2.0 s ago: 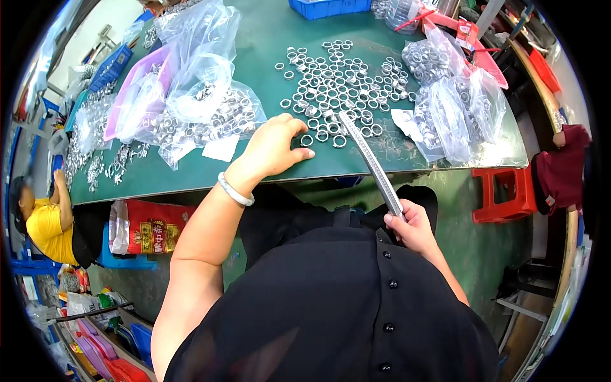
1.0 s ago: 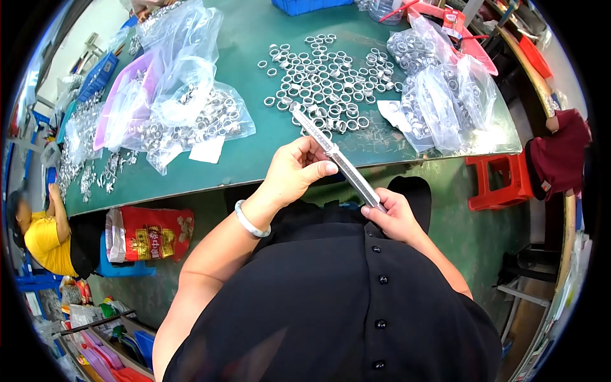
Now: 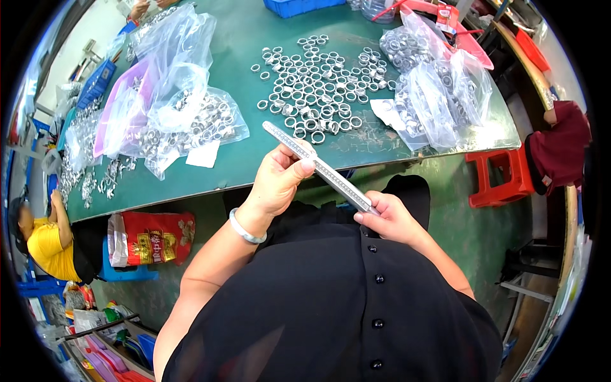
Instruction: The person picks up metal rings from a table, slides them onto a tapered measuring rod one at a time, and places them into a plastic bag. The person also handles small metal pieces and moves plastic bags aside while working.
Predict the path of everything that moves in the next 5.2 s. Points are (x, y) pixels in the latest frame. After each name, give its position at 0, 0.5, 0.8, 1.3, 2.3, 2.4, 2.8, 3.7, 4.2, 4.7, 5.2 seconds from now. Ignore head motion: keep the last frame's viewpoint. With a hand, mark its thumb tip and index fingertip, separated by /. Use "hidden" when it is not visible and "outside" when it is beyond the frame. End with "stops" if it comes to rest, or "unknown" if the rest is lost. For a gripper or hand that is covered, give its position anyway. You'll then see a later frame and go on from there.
tapered metal measuring rod: (323, 169) (336, 176) (356, 154) (357, 157) (332, 169) (331, 169) (339, 163) (340, 168) (334, 168) stops
silver metal ring: (309, 156) (246, 122) hidden hidden hidden hidden (258, 144) hidden hidden hidden hidden
silver metal ring: (300, 133) (300, 133) (297, 132) (306, 113) (321, 158) (319, 158) (284, 110) hidden hidden hidden hidden
silver metal ring: hidden hidden hidden hidden hidden hidden (297, 133) (289, 123) (318, 150) stops
left hand: (311, 162)/(312, 149) (245, 127)/(249, 120) (298, 131)/(291, 121) (308, 120)/(307, 108) (320, 164)/(327, 150) (318, 161)/(324, 150) (271, 121)/(276, 108) (288, 119)/(290, 116) (329, 152)/(324, 142) (317, 154)/(326, 143) (320, 154)/(326, 147)
right hand: (357, 218)/(363, 216) (367, 223)/(373, 221) (374, 210)/(379, 211) (374, 211)/(379, 212) (360, 216)/(366, 216) (360, 217)/(365, 216) (365, 214)/(372, 215) stops

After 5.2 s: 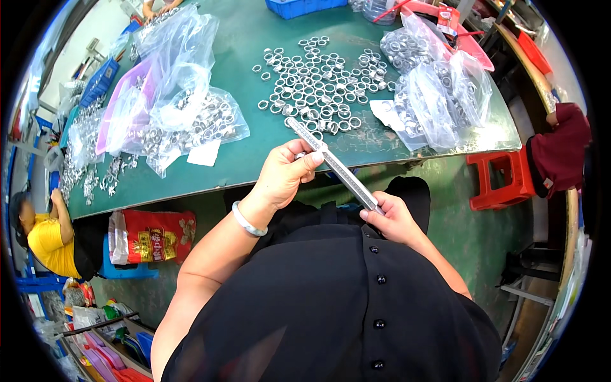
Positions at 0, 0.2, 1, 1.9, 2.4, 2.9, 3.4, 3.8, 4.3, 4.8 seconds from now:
tapered metal measuring rod: (335, 165) (338, 165) (339, 163) (348, 160) (353, 156) (347, 164) (343, 168) (341, 158) (339, 165) (342, 157)
silver metal ring: (321, 148) (322, 147) (326, 146) (229, 100) hidden hidden hidden hidden hidden hidden
silver metal ring: hidden hidden hidden hidden hidden (297, 119) (294, 114) (322, 136) (300, 126) (107, 112)
left hand: (320, 154)/(325, 146) (322, 154)/(326, 146) (326, 150)/(325, 146) (235, 101)/(228, 97) (260, 113)/(260, 93) (298, 126)/(294, 120) (300, 118)/(299, 119) (324, 145)/(326, 140) (301, 130)/(306, 127) (113, 107)/(102, 108)

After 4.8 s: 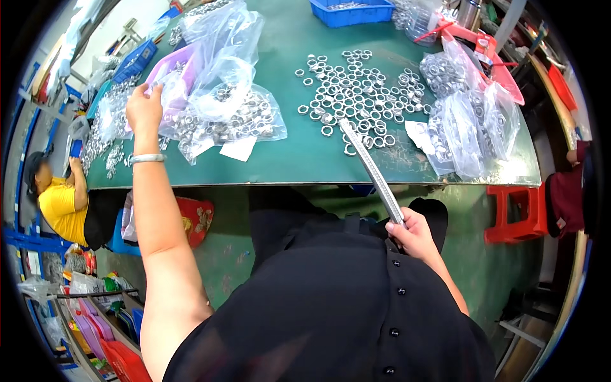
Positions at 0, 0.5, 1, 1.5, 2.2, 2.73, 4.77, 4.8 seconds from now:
silver metal ring: hidden (329, 129) (330, 128) (333, 123) (357, 160) (358, 159) hidden hidden
left hand: (159, 82)/(148, 81) (330, 135)/(323, 123) (333, 132)/(326, 127) (338, 132)/(336, 134) (355, 166)/(356, 159) (357, 167)/(360, 160) (344, 132)/(342, 131) (343, 132)/(342, 130)

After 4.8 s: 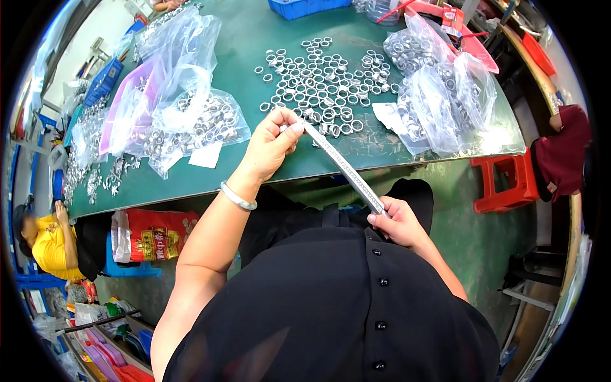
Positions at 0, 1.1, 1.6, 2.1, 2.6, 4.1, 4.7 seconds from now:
tapered metal measuring rod: (347, 169) (342, 170) (366, 155) (360, 163) (349, 163) (344, 164) (351, 161)
silver metal ring: (300, 121) (306, 133) hidden hidden hidden hidden hidden
silver metal ring: hidden hidden hidden (314, 116) (305, 113) (324, 143) (107, 106)
left hand: (302, 126)/(300, 124) (305, 135)/(308, 130) (315, 128)/(322, 119) (313, 118)/(308, 117) (308, 116)/(303, 116) (323, 150)/(332, 141) (111, 102)/(109, 100)
right hand: (369, 218)/(376, 219) (365, 218)/(373, 219) (378, 209)/(383, 210) (376, 212)/(382, 213) stops

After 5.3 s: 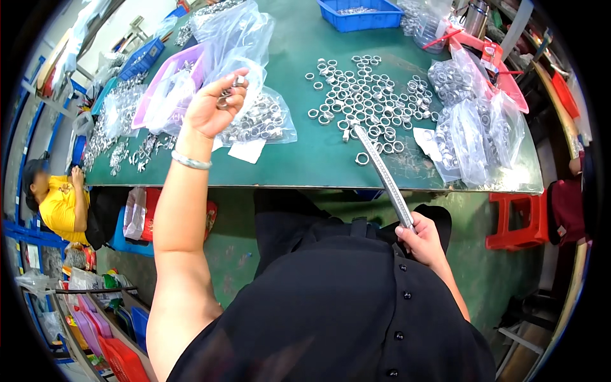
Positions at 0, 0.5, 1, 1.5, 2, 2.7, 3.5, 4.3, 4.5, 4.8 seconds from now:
tapered metal measuring rod: (387, 177) (386, 176) (387, 177) (386, 177) (390, 176) (370, 192) (370, 186) (376, 170) (368, 151) (357, 132)
silver metal ring: hidden hidden hidden (217, 80) (305, 163) (329, 144) (368, 177) (227, 103) (222, 88) hidden
left hand: (231, 74)/(246, 70) (199, 68)/(222, 65) (210, 75)/(220, 65) (218, 78)/(223, 64) (301, 164)/(311, 150) (325, 141)/(328, 139) (367, 181)/(364, 142) (230, 105)/(235, 97) (224, 90)/(224, 84) (234, 101)/(235, 95)
right hand: (397, 230)/(404, 232) (396, 228)/(404, 230) (396, 229)/(404, 231) (397, 229)/(404, 231) (399, 227)/(406, 229) (391, 241)/(399, 242) (389, 236)/(394, 237) (392, 222)/(401, 223) (385, 205)/(394, 206) (380, 185)/(389, 184)

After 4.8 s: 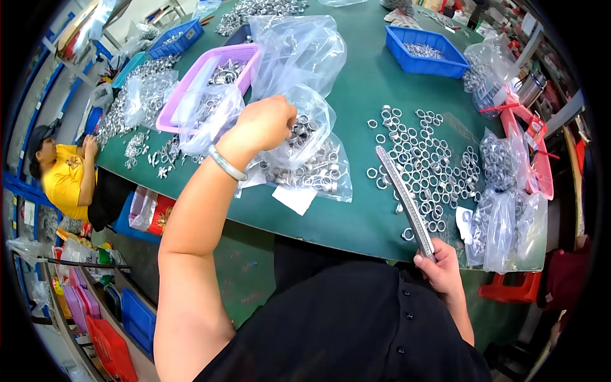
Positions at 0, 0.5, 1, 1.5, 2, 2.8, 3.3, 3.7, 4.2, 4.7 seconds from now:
tapered metal measuring rod: (408, 202) (380, 185) (368, 170) (362, 175) (356, 175) (386, 161) stops
silver metal ring: hidden (318, 114) (358, 148) (348, 154) (341, 155) (278, 105) hidden hidden hidden hidden
left hand: (286, 133)/(288, 125) (311, 116)/(315, 110) (351, 153)/(361, 142) (343, 158)/(353, 147) (337, 158)/(346, 148) (278, 110)/(278, 99) (295, 131)/(295, 125) (297, 115)/(296, 115) (292, 125)/(281, 125) (294, 115)/(294, 119)
right hand: (416, 259)/(423, 260) (403, 241)/(410, 242) (389, 229)/(397, 231) (383, 232)/(393, 234) (378, 233)/(387, 234) (398, 225)/(404, 226) (401, 222)/(406, 223) (402, 222)/(408, 223) stops

